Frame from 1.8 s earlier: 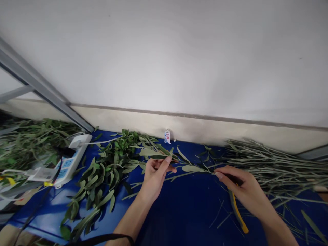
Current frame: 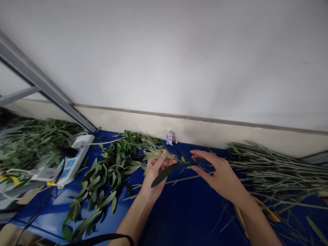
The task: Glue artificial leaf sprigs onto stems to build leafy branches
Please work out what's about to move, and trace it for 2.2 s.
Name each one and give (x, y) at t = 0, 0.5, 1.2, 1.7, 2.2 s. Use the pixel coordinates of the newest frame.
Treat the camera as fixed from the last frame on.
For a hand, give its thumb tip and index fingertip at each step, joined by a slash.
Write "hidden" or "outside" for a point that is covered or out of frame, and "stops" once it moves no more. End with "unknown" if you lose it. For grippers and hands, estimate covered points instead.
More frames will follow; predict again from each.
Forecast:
slender leaf sprig: (167, 163) (162, 148) (184, 163) (201, 168) (203, 168)
left hand: (170, 154)/(166, 157) (154, 146)/(152, 145) (188, 162)/(184, 171) (206, 171)/(196, 182) (207, 172)/(199, 185)
right hand: (195, 166)/(191, 153) (194, 170)/(191, 167) (217, 172)/(212, 166) (210, 162)/(207, 164) (217, 163)/(211, 165)

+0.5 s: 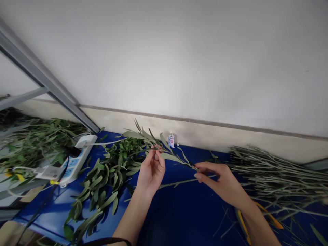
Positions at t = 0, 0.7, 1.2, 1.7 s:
slender leaf sprig: (164, 150) (186, 166) (203, 170) (206, 171)
left hand: (157, 148)/(155, 147) (190, 164)/(187, 173) (208, 174)/(198, 184) (209, 175)/(201, 188)
right hand: (196, 173)/(193, 170) (219, 176)/(214, 169) (212, 165)/(209, 167) (219, 167)/(213, 168)

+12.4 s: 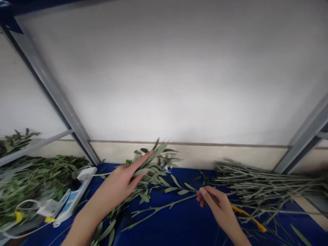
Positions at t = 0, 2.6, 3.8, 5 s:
bunch of leaf sprigs: hidden (173, 169) (175, 156) (168, 156)
right hand: (200, 189)/(196, 195) (185, 178)/(190, 189) (203, 155)/(200, 162) unknown

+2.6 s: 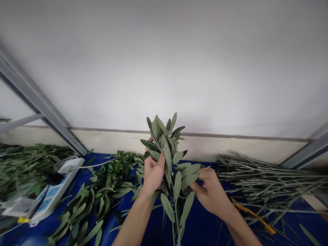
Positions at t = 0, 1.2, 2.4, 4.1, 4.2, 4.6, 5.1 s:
bunch of leaf sprigs: (170, 167) (174, 151) (164, 150) (212, 131) (192, 151) (193, 148) (190, 153)
bare branched green stem: (165, 205) (165, 205) (165, 205) (165, 205) (165, 205) (181, 199) (183, 213)
right hand: (186, 179)/(193, 195) (211, 152)/(207, 160) unknown

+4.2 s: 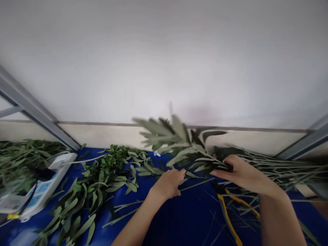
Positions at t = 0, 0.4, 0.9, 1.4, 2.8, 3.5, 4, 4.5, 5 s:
bunch of leaf sprigs: (184, 145) (186, 142) (183, 146) (187, 138) (158, 203) (159, 206) (157, 210) stops
bare branched green stem: (186, 189) (172, 194) (168, 234) stops
slender leaf sprig: hidden hidden hidden hidden hidden hidden (167, 190) (161, 185) (173, 168)
left hand: (177, 198)/(183, 185) (165, 197)/(181, 193) (188, 215)/(195, 209) (190, 234)/(191, 221) (171, 177)/(173, 180) (162, 200)/(168, 199) (164, 186)/(166, 182) (178, 222)/(190, 225) (175, 216)/(181, 223)
right hand: (208, 169)/(220, 177) (212, 167)/(222, 172) (211, 171)/(220, 176) (208, 163)/(227, 169) (195, 226)/(196, 210) (199, 214)/(195, 206) (196, 194)/(194, 196) (190, 182)/(192, 191) (209, 164)/(208, 169)

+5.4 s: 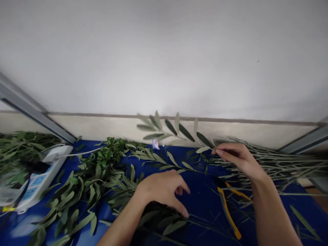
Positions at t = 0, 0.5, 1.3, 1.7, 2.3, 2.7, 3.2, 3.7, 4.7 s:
slender leaf sprig: (174, 133) (170, 139) (170, 140) (172, 142) (164, 162) (173, 165) stops
slender leaf sprig: hidden hidden hidden hidden hidden (156, 172) (142, 143) (141, 143) (139, 143)
left hand: (185, 221)/(191, 197) (181, 147)/(181, 145) (176, 148)/(174, 144) (175, 161)/(171, 165) (167, 208)/(178, 213) (162, 174)/(173, 177) (162, 150)/(171, 150) (160, 150)/(171, 153) (160, 148)/(171, 150)
right hand: (216, 151)/(213, 157) (215, 154)/(212, 158) (214, 156)/(212, 155) (213, 154)/(207, 152) (200, 169)/(192, 168) (210, 138)/(193, 138) (240, 130)/(213, 120) (244, 130)/(219, 123) (216, 137)/(202, 139)

